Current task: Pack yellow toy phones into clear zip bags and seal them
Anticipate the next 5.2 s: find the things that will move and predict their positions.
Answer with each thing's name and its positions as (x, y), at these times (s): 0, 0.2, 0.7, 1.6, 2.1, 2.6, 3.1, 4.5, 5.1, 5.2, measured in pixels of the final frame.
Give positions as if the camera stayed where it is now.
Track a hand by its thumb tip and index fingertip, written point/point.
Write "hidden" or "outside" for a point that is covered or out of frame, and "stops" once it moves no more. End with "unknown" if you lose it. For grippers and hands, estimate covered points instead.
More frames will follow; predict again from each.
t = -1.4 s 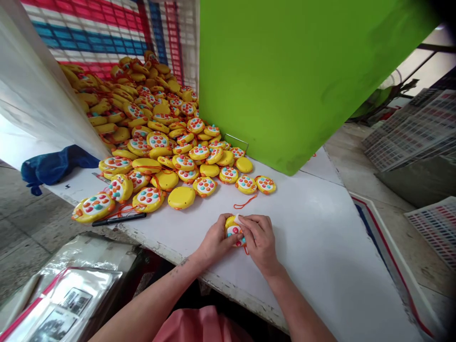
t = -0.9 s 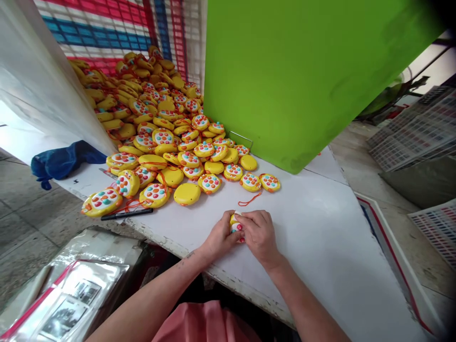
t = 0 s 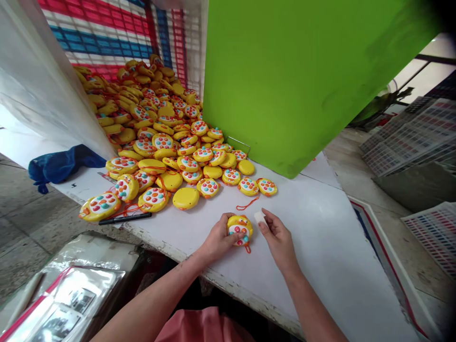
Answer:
yellow duck toy with colored buttons: (240, 230) (238, 229) (236, 228) (237, 229) (237, 229) (224, 240) (224, 240) (249, 232) (242, 242) (242, 243)
small white eraser block: (259, 218) (251, 223) (248, 219) (251, 219) (254, 221) (236, 205) (190, 181) (191, 185) stops
black marker pen: (125, 219) (125, 219) (125, 219) (125, 219) (125, 219) (125, 219) (125, 219) (295, 234) (279, 236) (277, 236)
left hand: (244, 233)/(238, 218) (244, 232)/(236, 217) (241, 230)/(235, 216) (243, 230)/(237, 217) (242, 229)/(236, 216) (208, 225)/(211, 219) (124, 224)/(128, 215) (246, 224)/(238, 212) (245, 246)/(238, 227) (245, 246)/(238, 228)
right hand: (259, 222)/(260, 211) (253, 218)/(248, 216) (245, 217)/(241, 217) (254, 214)/(245, 211) (258, 216)/(248, 213) (236, 210)/(239, 200) (194, 184)/(187, 175) (303, 224)/(286, 217) (265, 227)/(264, 230) (264, 228)/(263, 233)

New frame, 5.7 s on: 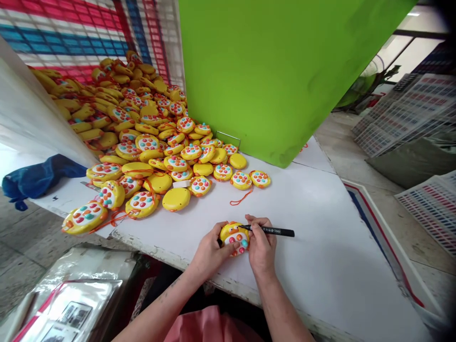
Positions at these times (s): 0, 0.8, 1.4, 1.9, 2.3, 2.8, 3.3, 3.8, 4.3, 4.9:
yellow duck toy with colored buttons: (235, 238) (227, 237) (225, 232) (225, 232) (225, 232) (225, 232) (225, 232) (225, 232) (225, 232) (236, 252)
black marker pen: (268, 230) (257, 229) (237, 232) (238, 232) (209, 226) (198, 212) stops
white marker pen: (21, 315) (21, 315) (21, 315) (21, 315) (21, 315) (12, 321) (53, 274) (240, 272) (294, 270) (264, 234)
left hand: (239, 242)/(231, 224) (216, 224)/(219, 214) (216, 242)/(215, 220) (204, 258)/(216, 232) (150, 251)/(149, 231) (21, 326)/outside (66, 290)/(83, 275) (237, 312)/(225, 286) outside/(254, 303) (236, 253)/(229, 232)
right hand: (254, 224)/(254, 226) (240, 225)/(239, 225) (220, 233)/(220, 234) (213, 238)/(216, 240) (190, 232)/(190, 228) (198, 219)/(189, 212) (166, 275)/(162, 259) (218, 273)/(226, 284) (286, 255)/(293, 271) (257, 230)/(253, 224)

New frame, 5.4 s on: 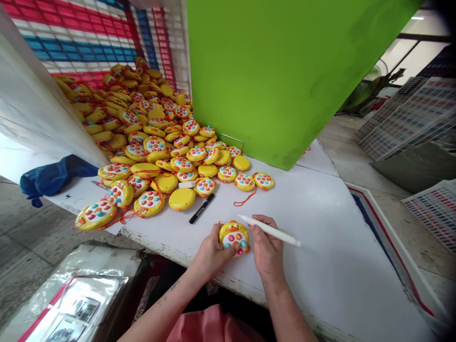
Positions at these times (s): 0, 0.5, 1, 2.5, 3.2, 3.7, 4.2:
right hand: (256, 225)/(255, 220) (252, 226)/(251, 226) (250, 226)/(249, 226) (249, 229)/(248, 228) (251, 227)/(249, 227) (250, 227)/(248, 227) (253, 226)/(251, 225)

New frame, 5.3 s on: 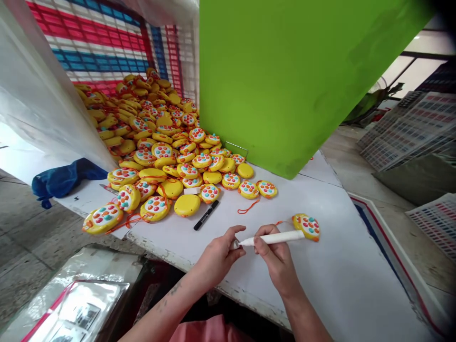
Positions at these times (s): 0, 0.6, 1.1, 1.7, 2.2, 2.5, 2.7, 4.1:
white marker pen: (272, 238) (245, 260) (235, 239) (221, 223) (214, 226) stops
yellow duck toy with colored buttons: (266, 189) (266, 189) (266, 189) (272, 198) (242, 235) (245, 238) (244, 239) (242, 244)
left hand: (244, 250)/(245, 229) (232, 262)/(229, 256) (224, 245)/(223, 237) (227, 238)/(229, 228) (237, 232)/(236, 218) (252, 256)/(238, 218) (250, 251)/(238, 217) (231, 225)/(237, 233)
right hand: (259, 238)/(259, 241) (255, 267)/(250, 257) (244, 224)/(242, 226) (266, 204)/(274, 188) (247, 236)/(248, 217) (250, 236)/(247, 223) (255, 235)/(248, 221) (243, 249)/(241, 235)

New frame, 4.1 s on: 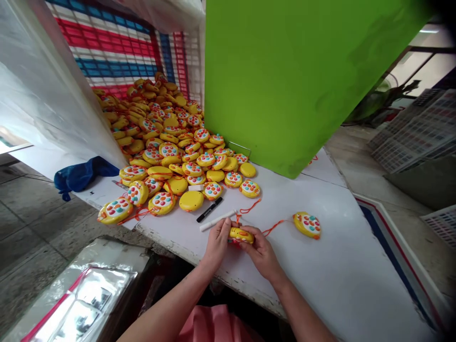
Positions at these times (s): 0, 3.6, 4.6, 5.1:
yellow duck toy with colored buttons: (241, 235) (85, 313) (215, 261) (191, 323)
thin red hand tool: hidden (146, 197) (235, 260) (218, 300)
left hand: (231, 218)/(237, 226) (113, 300)/(133, 275) (225, 271)/(222, 251) (207, 273)/(213, 303)
right hand: (242, 242)/(241, 229) (132, 179)/(133, 170) (236, 261)/(228, 259) (227, 305)/(217, 305)

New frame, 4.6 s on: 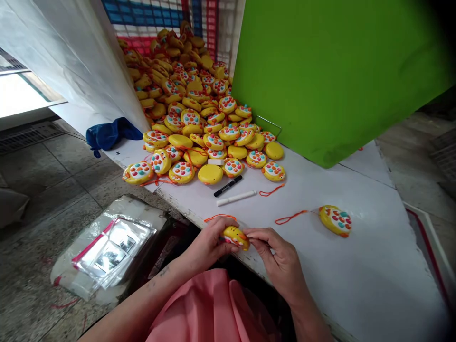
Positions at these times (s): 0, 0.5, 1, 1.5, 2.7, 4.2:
yellow duck toy with colored buttons: (235, 237) (212, 290) (204, 326) (202, 332) (204, 338) (205, 341)
thin red hand tool: (254, 239) (233, 273) (248, 289) (267, 310) (265, 305) (262, 310)
left hand: (241, 247)/(239, 228) (224, 246)/(226, 273) (215, 275)/(214, 304) (212, 278)/(211, 307) (215, 286)/(208, 314) (214, 289)/(211, 321)
right hand: (255, 241)/(247, 238) (242, 279)/(232, 277) (233, 318)/(214, 311) (227, 319)/(210, 318) (224, 325)/(214, 337) (220, 332)/outside

